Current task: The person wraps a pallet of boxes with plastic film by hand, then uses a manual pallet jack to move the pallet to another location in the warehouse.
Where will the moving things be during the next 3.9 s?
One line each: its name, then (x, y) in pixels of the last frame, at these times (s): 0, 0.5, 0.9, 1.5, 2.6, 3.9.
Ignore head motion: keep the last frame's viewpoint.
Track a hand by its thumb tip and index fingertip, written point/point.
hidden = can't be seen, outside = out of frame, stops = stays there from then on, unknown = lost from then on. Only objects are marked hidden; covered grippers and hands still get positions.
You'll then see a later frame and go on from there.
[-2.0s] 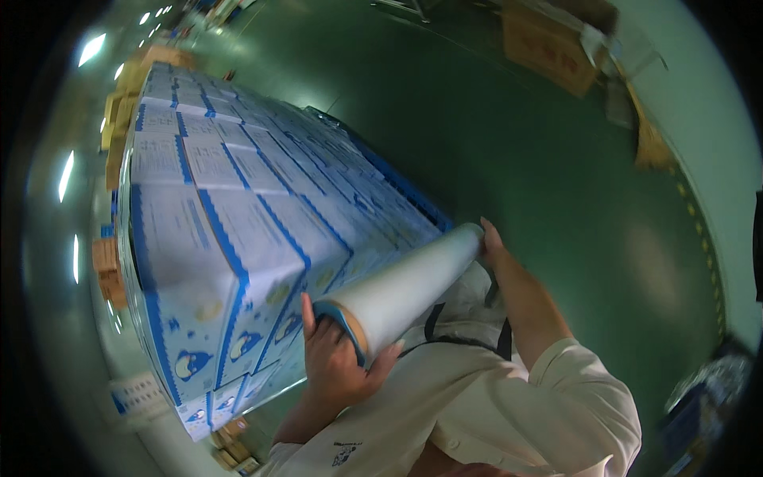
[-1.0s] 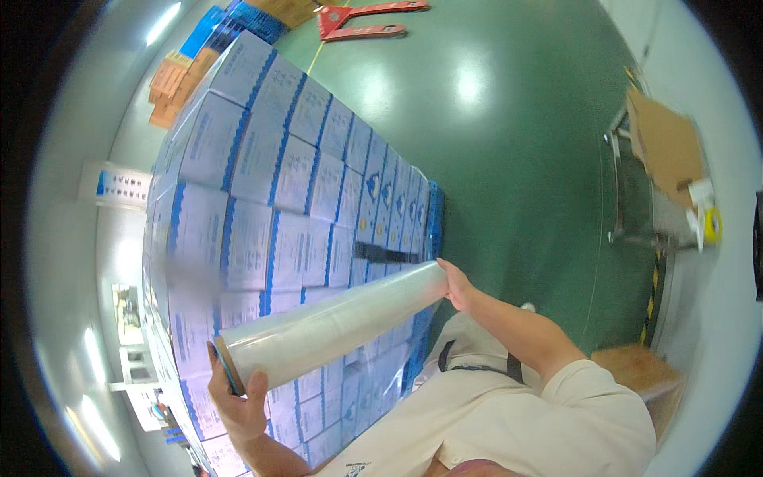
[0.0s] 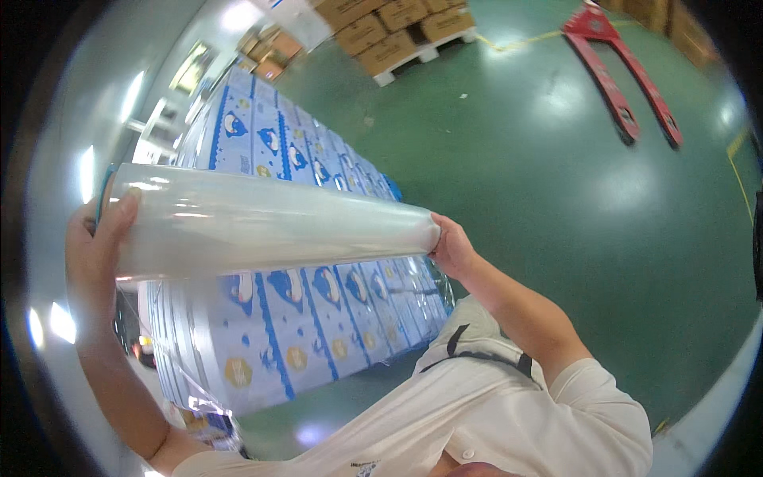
roll of clear stretch film: (274, 224) (265, 79) (251, 61) (213, 108) (166, 229) (188, 390)
left hand: (131, 207)/(123, 204) (196, 40)/(173, 66) (212, 33)/(200, 49) (182, 92)/(180, 102) (145, 216)/(143, 223) (158, 389)/(158, 391)
right hand: (435, 216)/(414, 216) (358, 91)/(347, 101) (318, 64)/(311, 75) (259, 111)/(257, 119) (199, 232)/(200, 235) (227, 398)/(228, 396)

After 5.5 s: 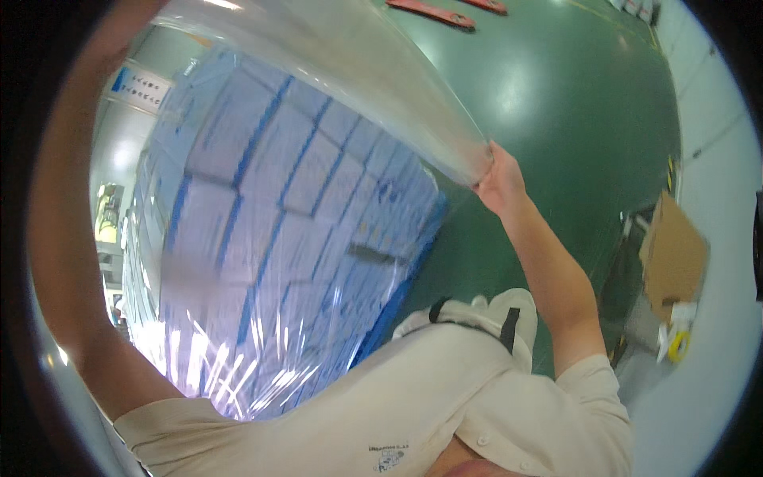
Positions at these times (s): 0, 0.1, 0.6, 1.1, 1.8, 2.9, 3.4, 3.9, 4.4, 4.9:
roll of clear stretch film: (364, 72) (368, 44) (314, 53) (324, 49) (322, 114) (364, 61) (360, 37) outside (425, 92) (502, 136)
left hand: outside outside outside outside outside outside outside outside (446, 34)/(442, 43) (566, 64)/(570, 72)
right hand: (492, 143)/(469, 141) (488, 94)/(468, 94) (412, 36)/(400, 43) (371, 32)/(370, 47) (380, 54)/(381, 62) (389, 63)/(396, 69) (354, 43)/(358, 51) (399, 18)/(404, 22) (377, 55)/(383, 59) (460, 121)/(455, 123)

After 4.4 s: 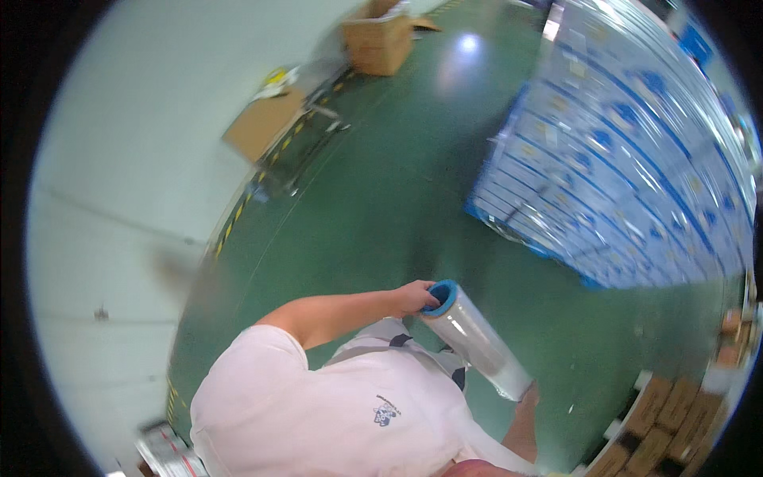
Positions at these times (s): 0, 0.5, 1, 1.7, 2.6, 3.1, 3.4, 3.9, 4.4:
roll of clear stretch film: (475, 339) (363, 252) (269, 225) (255, 205) (262, 234) stops
left hand: (438, 308)/(447, 299) (288, 243)/(289, 236) (213, 218)/(212, 211) (242, 208)/(240, 204) (248, 243)/(247, 243) (317, 268)/(318, 264) (373, 326)/(374, 321) (402, 442)/(404, 436) outside
right hand: (535, 380)/(526, 379) (439, 235)/(444, 241) (311, 193)/(325, 200) (340, 266)/(355, 270) (256, 391)/(255, 393) (244, 385)/(240, 380) (221, 365)/(218, 363) outside outside

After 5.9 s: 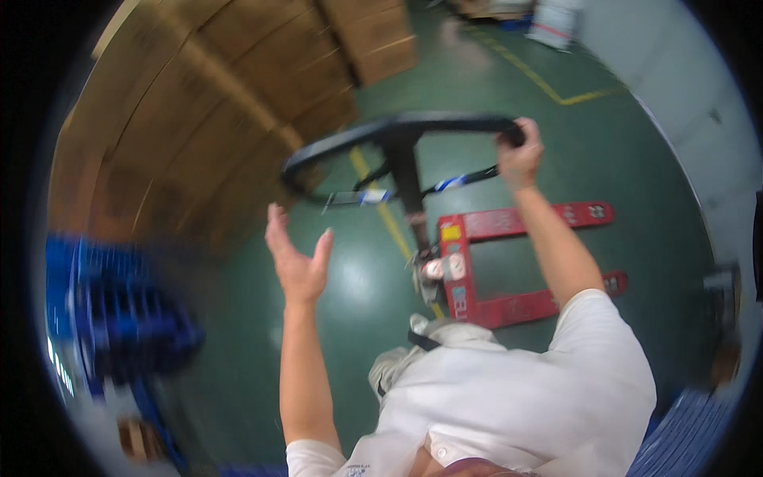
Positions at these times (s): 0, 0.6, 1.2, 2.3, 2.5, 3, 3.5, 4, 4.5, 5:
red manual pallet jack: (459, 265) (448, 240) (403, 183) (393, 149) (414, 153) (493, 140) (527, 60) (571, 52) (626, 77) (678, 118)
left hand: (327, 238)/(284, 212) (326, 120)/(321, 114) (286, 172)/(300, 168) (309, 106)/(320, 98) (306, 124)/(312, 124) (390, 76)/(405, 62) (462, 7)/outside outside (621, 27)/(626, 25) (707, 117)/(710, 122)
right hand: (499, 133)/(511, 125) (500, 104)/(513, 108) (511, 128)/(529, 138) (376, 307)/(364, 312) (447, 298)/(435, 306) (574, 137)/(577, 145) (577, 64)/(581, 69) (599, 43)/(601, 44) (622, 50)/(628, 52) (656, 85)/(661, 89)

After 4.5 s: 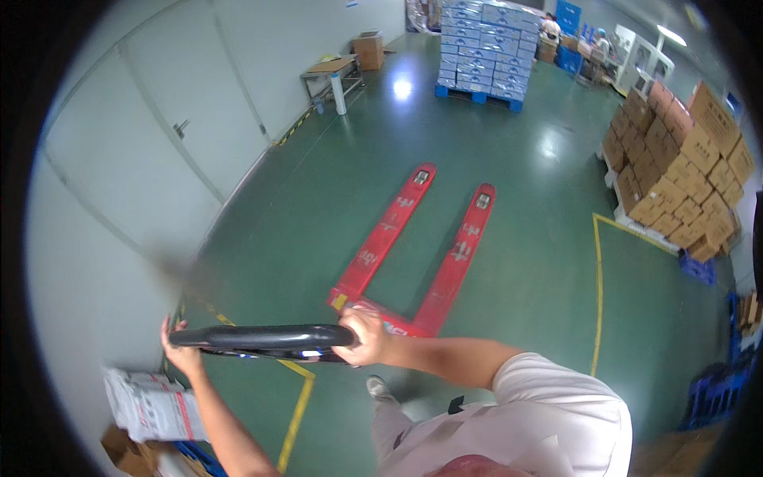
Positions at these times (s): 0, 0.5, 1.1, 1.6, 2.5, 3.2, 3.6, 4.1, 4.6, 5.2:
red manual pallet jack: (384, 316) (395, 188) (482, 111) (483, 83) (478, 44) (490, 34) (491, 56) stops
left hand: (183, 332)/(167, 319) (298, 120)/(297, 113) (461, 80)/(463, 74) (485, 70)/(482, 64) (454, 33)/(452, 31) (469, 40)/(468, 38) (467, 74)/(464, 77) (469, 74)/(468, 76) (473, 69)/(472, 69) (466, 80)/(465, 82)
right hand: (336, 344)/(343, 330) (350, 242)/(360, 231) (563, 152)/(566, 154) (558, 98)/(562, 99) (503, 36)/(506, 32) (503, 48)/(506, 51) (500, 84)/(500, 87) (499, 82)/(500, 84) (501, 81)/(503, 82) (497, 89)/(499, 91)

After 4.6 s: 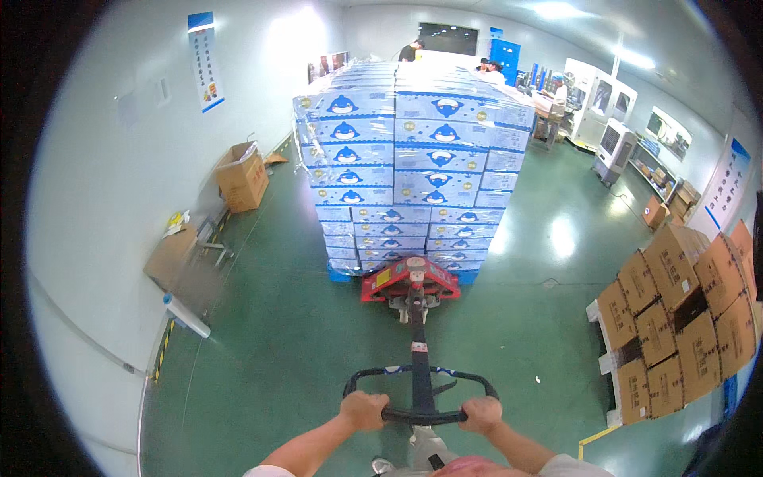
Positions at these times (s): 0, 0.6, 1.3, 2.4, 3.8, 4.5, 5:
red manual pallet jack: (412, 281) (415, 273) (414, 271) (411, 279) (425, 272) stops
left hand: (386, 420)/(383, 411) (374, 441)/(373, 435) (380, 440)/(380, 435) (391, 438)/(390, 432) (385, 450)/(380, 444) (372, 422)/(369, 415) (378, 421)/(375, 415)
right hand: (459, 424)/(465, 418) (449, 441)/(454, 432) (454, 444)/(457, 437) (465, 447)/(469, 442) (457, 453)/(460, 445) (464, 427)/(465, 415) (474, 424)/(475, 417)

